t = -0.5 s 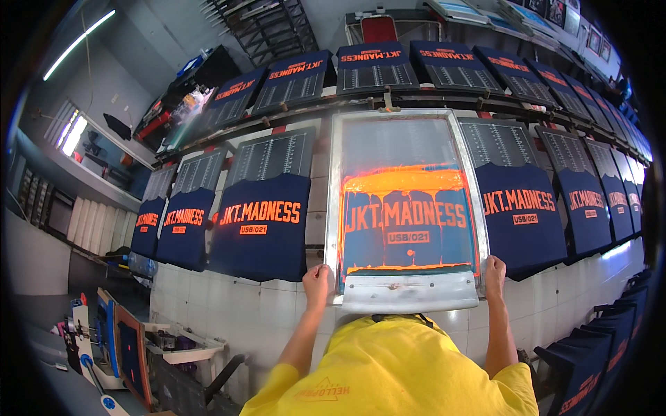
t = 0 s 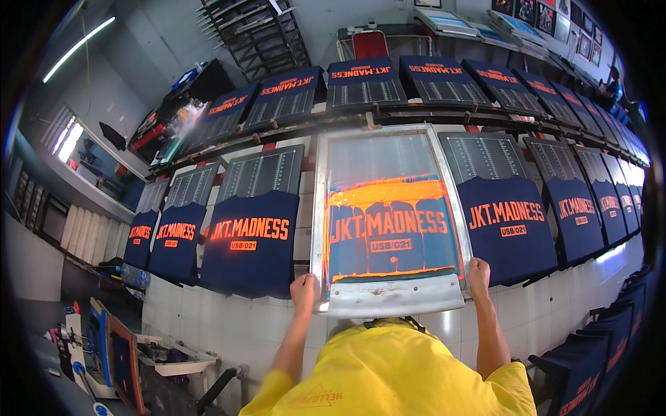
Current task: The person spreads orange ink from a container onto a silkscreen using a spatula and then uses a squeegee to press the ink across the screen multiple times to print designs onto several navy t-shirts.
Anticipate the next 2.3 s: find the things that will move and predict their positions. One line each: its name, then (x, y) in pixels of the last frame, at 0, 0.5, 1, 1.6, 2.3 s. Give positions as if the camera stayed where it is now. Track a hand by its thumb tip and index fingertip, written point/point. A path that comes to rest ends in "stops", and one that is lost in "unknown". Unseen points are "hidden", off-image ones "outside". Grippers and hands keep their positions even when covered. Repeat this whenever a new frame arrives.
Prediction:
right hand: (474, 260)/(472, 268) (471, 258)/(470, 266) (471, 259)/(470, 267) (467, 260)/(467, 268) (464, 256)/(461, 258)

